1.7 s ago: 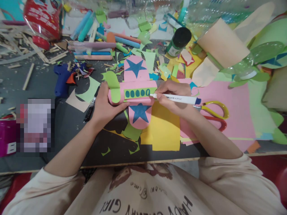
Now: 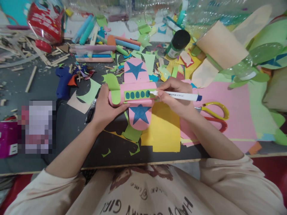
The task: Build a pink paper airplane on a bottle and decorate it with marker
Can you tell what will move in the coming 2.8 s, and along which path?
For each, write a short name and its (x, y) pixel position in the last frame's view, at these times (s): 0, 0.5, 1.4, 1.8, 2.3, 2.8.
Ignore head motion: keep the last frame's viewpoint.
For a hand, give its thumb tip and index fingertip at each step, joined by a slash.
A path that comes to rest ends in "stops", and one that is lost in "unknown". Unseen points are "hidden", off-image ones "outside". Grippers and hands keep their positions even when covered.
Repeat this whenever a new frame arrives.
white marker with blue end: (177, 96) (183, 94) (180, 96) (186, 91) (184, 92) (184, 95)
right hand: (153, 92)/(159, 98) (160, 92)/(162, 95) (156, 94)/(162, 101) (164, 88)/(168, 93) (159, 89)/(166, 98) (161, 95)/(168, 100)

